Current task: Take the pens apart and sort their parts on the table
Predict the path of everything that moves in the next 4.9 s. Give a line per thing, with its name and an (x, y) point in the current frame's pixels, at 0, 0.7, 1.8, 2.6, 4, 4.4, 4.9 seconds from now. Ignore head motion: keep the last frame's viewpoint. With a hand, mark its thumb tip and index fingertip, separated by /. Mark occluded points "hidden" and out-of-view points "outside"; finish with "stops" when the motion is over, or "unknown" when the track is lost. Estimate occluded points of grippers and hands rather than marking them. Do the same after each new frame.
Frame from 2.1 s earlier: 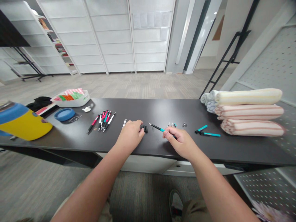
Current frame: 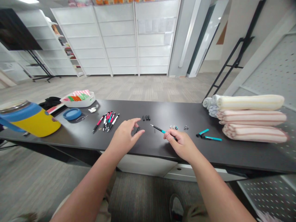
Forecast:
teal pen barrel: (164, 132) (157, 141) (158, 141) (158, 140) (164, 140) (167, 138) (167, 138)
black pen grip tube: (158, 129) (152, 140) (153, 140) (154, 140) (148, 138) (142, 130) (135, 131)
left hand: (141, 131)/(140, 121) (151, 142)/(148, 142) (152, 142)/(147, 143) (151, 142)/(147, 143) (149, 140)/(150, 139) (142, 132)/(141, 130) (133, 131)/(136, 130)
right hand: (165, 134)/(164, 140) (159, 143)/(157, 144) (159, 142)/(158, 143) (158, 142)/(156, 142) (161, 141)/(160, 141) (163, 139)/(162, 140) (164, 139)/(162, 140)

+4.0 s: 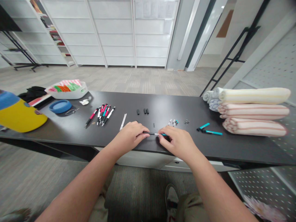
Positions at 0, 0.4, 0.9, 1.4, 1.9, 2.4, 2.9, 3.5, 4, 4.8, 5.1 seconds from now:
black pen grip tube: (147, 133) (141, 125) (132, 126) (132, 126) hidden hidden hidden (131, 125) (132, 116) (144, 135) (146, 139)
white ink refill: (155, 134) (155, 130) (155, 131) (155, 130) (154, 135) (187, 112) (183, 114) (153, 134) stops
left hand: (148, 135)/(149, 134) (141, 127)/(139, 124) (131, 126)/(133, 125) (132, 128)/(135, 125) (148, 136)/(147, 137) (146, 132)/(148, 131) (153, 127)/(149, 128) (131, 126)/(128, 128) (129, 120)/(128, 121) (141, 133)/(141, 134) (142, 136)/(143, 136)
right hand: (161, 136)/(159, 136) (163, 134)/(162, 135) (163, 134)/(162, 135) (163, 135)/(161, 135) (162, 137)/(160, 138) (189, 119)/(185, 120) (185, 120)/(182, 122) (160, 135)/(159, 136) stops

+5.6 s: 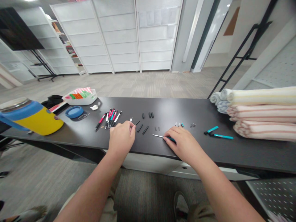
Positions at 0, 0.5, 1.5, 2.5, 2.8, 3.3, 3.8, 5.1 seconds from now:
teal pen barrel: (171, 139) (171, 138) (169, 138) (169, 137) (169, 138) (167, 141) (158, 132) (168, 141)
white ink refill: (159, 136) (159, 135) (158, 136) (131, 121) (132, 121) (132, 124) stops
left hand: (133, 127)/(133, 128) (138, 130)/(135, 133) (153, 137)/(152, 138) (132, 129)/(132, 131) (140, 130)/(139, 131) (163, 142)/(163, 143) (150, 129)/(149, 130) (166, 142)/(170, 139)

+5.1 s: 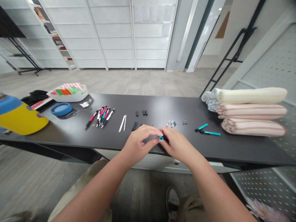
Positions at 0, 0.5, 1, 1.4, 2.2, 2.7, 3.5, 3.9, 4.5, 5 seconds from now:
teal pen barrel: (160, 139) (151, 128) (158, 136) (160, 132) (183, 123) (168, 130) (164, 140) (167, 139) (174, 129) (183, 131)
left hand: (158, 140)/(163, 137) (151, 128)/(148, 127) (156, 141)/(160, 139) (155, 138)/(156, 135) (154, 134)/(155, 134) (153, 136)/(155, 134) (154, 143)/(156, 142) (156, 144)/(154, 142) (156, 142)/(155, 144) (156, 143)/(155, 144)
right hand: (159, 139)/(159, 138) (160, 135)/(160, 135) (159, 140)/(158, 136) (167, 133)/(166, 131) (189, 123)/(194, 123) (168, 134)/(168, 131) (158, 142)/(158, 142) (162, 140)/(161, 140) (170, 130)/(170, 131) (172, 128)/(172, 130)

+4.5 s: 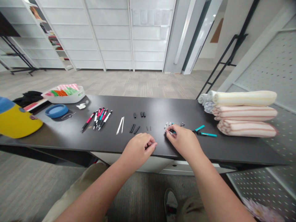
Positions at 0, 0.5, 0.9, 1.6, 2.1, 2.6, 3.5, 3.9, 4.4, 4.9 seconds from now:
teal pen barrel: (172, 131) (181, 133) (186, 146) (179, 134) (175, 129) (198, 131) (207, 140) (211, 142) stops
left hand: (154, 145)/(153, 147) (154, 145)/(153, 147) (154, 145)/(153, 147) (155, 146)/(154, 148) (155, 146)/(154, 148) (155, 146)/(154, 149) (154, 147)/(153, 149) (113, 123)/(112, 124) (106, 124)/(103, 123) (109, 125)/(106, 124)
right hand: (168, 132)/(168, 133) (170, 131)/(170, 132) (179, 147)/(174, 150) unknown

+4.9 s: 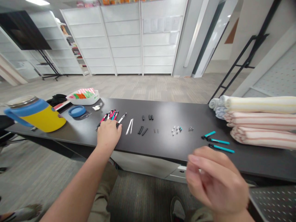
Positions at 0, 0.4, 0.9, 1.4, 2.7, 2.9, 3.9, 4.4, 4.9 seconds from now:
white pen with black grip: (121, 120) (128, 117) (151, 140) (153, 142) (152, 138) stops
left hand: (120, 125)/(117, 124) (124, 124)/(123, 123) (145, 141)/(147, 139) (151, 145)/(147, 144) (146, 139)/(144, 141) stops

